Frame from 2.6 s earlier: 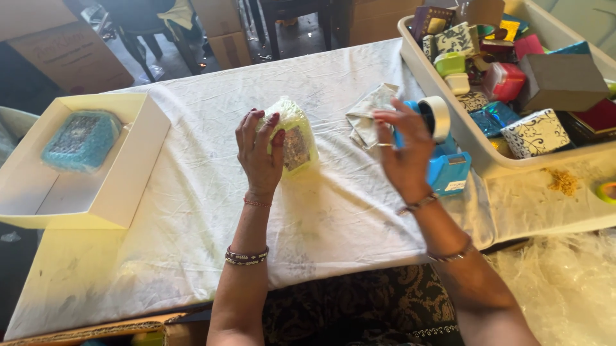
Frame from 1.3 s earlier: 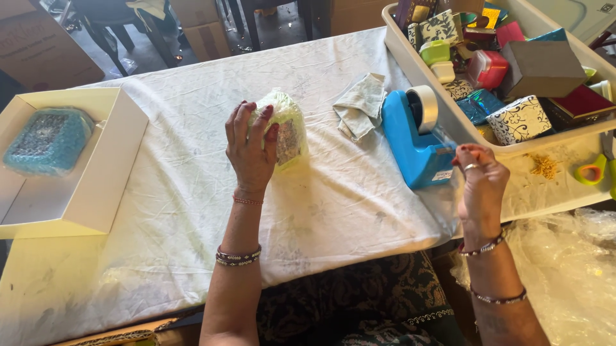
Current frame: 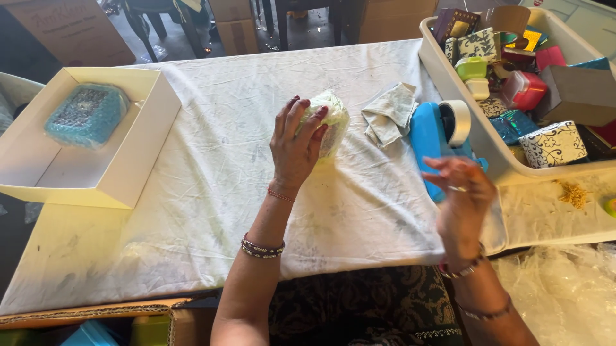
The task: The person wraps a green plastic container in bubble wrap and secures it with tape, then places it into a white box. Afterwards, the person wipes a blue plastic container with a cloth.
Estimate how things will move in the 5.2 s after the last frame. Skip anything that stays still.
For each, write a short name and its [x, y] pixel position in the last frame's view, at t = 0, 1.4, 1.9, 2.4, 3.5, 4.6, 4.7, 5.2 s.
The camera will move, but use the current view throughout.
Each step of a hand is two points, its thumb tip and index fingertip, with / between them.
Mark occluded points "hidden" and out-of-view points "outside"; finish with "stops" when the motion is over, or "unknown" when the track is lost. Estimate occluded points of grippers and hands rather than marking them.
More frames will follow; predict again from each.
green container in bubble wrap: [323, 125] [324, 120] [320, 117] [320, 115] [311, 109] [326, 102] [317, 99] [237, 85]
strip of clear tape: [435, 165] [333, 116] [330, 116] [331, 123] hidden hidden hidden hidden
left hand: [324, 124]/[325, 109] [334, 135]/[324, 107] [329, 131]/[317, 101] [328, 126]/[314, 99] [255, 113]/[261, 116] [303, 123]/[280, 102] [293, 117]/[269, 104] [218, 109]/[201, 116]
right hand: [460, 164]/[445, 170] [331, 110]/[343, 134] [328, 106]/[336, 129] [332, 114]/[336, 132] [347, 111]/[339, 112] [371, 105]/[367, 91] [368, 104]/[361, 93] [333, 126]/[332, 125]

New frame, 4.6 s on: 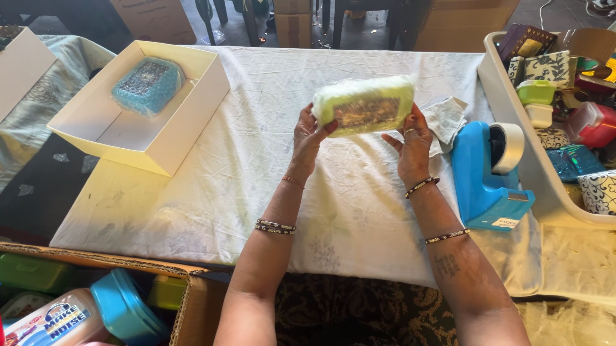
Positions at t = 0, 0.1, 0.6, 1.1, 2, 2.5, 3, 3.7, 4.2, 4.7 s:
green container in bubble wrap: [364, 107] [355, 103] [279, 80] [162, 48] [172, 90] stops
off-white wiping cloth: [443, 123] [443, 123] [443, 123] [443, 123] [443, 123] [443, 123] [443, 123] [443, 123] [429, 121] [403, 135]
left hand: [337, 124]/[319, 100] [329, 117]/[309, 101] [259, 99]/[244, 103] [143, 68]/[111, 72] [166, 110]/[164, 116] [160, 108]/[148, 113] [297, 116]/[293, 104] [353, 154]/[352, 136] [353, 157]/[353, 141] [278, 187]/[277, 158]
right hand: [411, 115]/[409, 101] [407, 115]/[403, 102] [367, 131]/[367, 130] [360, 139]/[361, 135] [355, 141]/[357, 138] [354, 142]/[356, 140] [355, 138]/[356, 137] [358, 137]/[362, 137] [415, 136]/[415, 122] [372, 142]/[379, 118]

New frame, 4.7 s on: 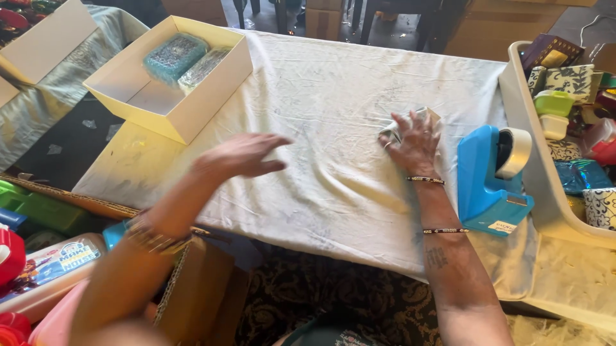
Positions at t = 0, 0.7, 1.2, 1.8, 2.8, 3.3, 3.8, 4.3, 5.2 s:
blue plastic container with picture lid: [119, 234] [119, 234] [129, 264] [182, 170] [364, 117] [365, 126] [367, 130] [377, 125] [368, 125]
off-white wiping cloth: [412, 129] [408, 126] [409, 126] [410, 125] [404, 115] [389, 106] [388, 146] [372, 135] [377, 136]
left hand: [286, 167]/[288, 141] [128, 246]/[90, 238] [136, 241]/[106, 217] [155, 165]/[125, 120] [359, 137]/[348, 102] [366, 157]/[347, 100] [366, 167]/[344, 101] [362, 160]/[342, 96] [362, 164]/[347, 96]
right hand: [383, 137]/[393, 114] [375, 142]/[386, 124] [376, 142]/[388, 124] [376, 142]/[388, 124] [391, 119]/[396, 110] [380, 117]/[386, 109] [380, 119]/[384, 103] [347, 139]/[349, 116] [359, 129]/[363, 109]

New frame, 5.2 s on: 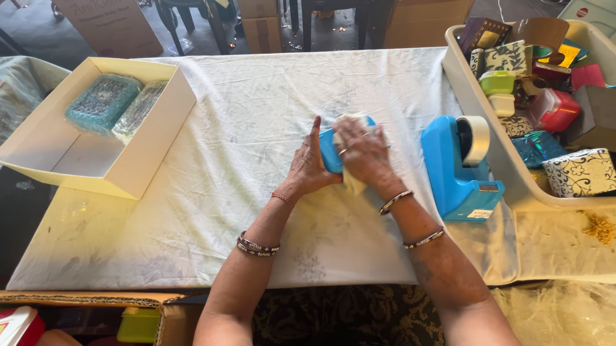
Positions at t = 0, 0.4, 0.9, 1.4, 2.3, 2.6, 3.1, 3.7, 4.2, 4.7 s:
blue plastic container with picture lid: [346, 145] [351, 140] [358, 139] [349, 135] [331, 134] [331, 137] [329, 136] [329, 133] [343, 140] [334, 126]
off-white wiping cloth: [353, 149] [382, 133] [386, 128] [333, 141] [362, 137] [337, 123] [343, 125] [365, 137] [384, 134] [371, 134]
left hand: [344, 179]/[315, 114] [345, 162]/[330, 125] [343, 147]/[328, 128] [330, 148]/[321, 133] [316, 132]/[312, 130] [312, 130]/[312, 130] [311, 128]/[307, 129] [313, 133]/[298, 112] [319, 132]/[314, 117] [310, 126]/[301, 118]
right hand: [334, 144]/[333, 123] [388, 116]/[379, 109] [397, 109]/[389, 104] [315, 150]/[306, 126] [356, 124]/[363, 103] [319, 151]/[317, 122] [323, 151]/[322, 123] [366, 113]/[356, 103] [381, 114]/[366, 103] [381, 115]/[366, 105]

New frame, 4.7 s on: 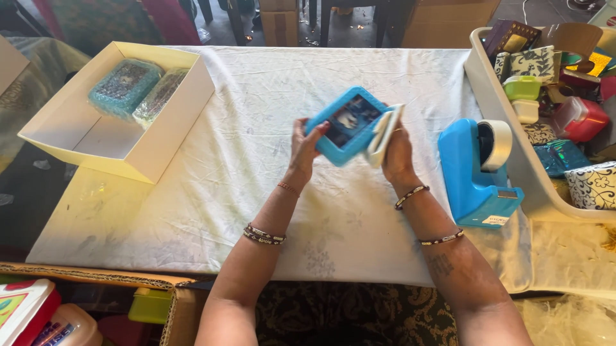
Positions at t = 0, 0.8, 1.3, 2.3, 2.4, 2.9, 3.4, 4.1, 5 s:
blue plastic container with picture lid: [346, 125] [330, 113] [345, 117] [346, 136] [344, 138] [347, 138] [331, 130] [334, 127] [320, 105]
off-white wiping cloth: [384, 135] [358, 153] [382, 140] [373, 120] [362, 125] [372, 120] [373, 140] [374, 146] [347, 149]
left hand: [323, 123]/[313, 115] [321, 129]/[305, 106] [315, 120]/[293, 106] [338, 136]/[325, 119] [337, 136]/[324, 119] [341, 139]/[327, 119] [312, 124]/[308, 118] [310, 123]/[312, 116] [316, 120]/[314, 115]
right hand: [396, 115]/[381, 104] [358, 132]/[348, 126] [381, 116]/[378, 107] [367, 122]/[377, 97] [358, 130]/[368, 100] [363, 124]/[371, 97] [377, 116]/[362, 107] [380, 120]/[369, 106] [356, 128]/[349, 115]

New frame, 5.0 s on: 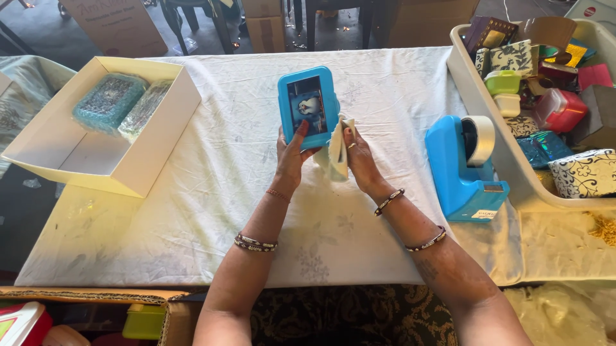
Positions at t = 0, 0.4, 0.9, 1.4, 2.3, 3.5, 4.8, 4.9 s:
blue plastic container with picture lid: [309, 108] [333, 111] [342, 141] [338, 133] [326, 134] [343, 135] stops
off-white wiping cloth: [338, 150] [368, 133] [375, 129] [322, 142] [370, 135] [382, 119] [359, 122] [328, 123]
left hand: [306, 123]/[304, 118] [294, 119]/[285, 112] [321, 135]/[308, 113] [303, 132]/[306, 124] [302, 127]/[302, 120] [328, 140]/[332, 135] [332, 143]/[309, 115] [332, 145]/[306, 118]
right hand: [346, 129]/[338, 117] [369, 115]/[365, 103] [382, 109]/[369, 108] [312, 168]/[304, 132] [369, 121]/[359, 116] [381, 117]/[366, 113] [350, 132]/[352, 113] [318, 164]/[315, 125]

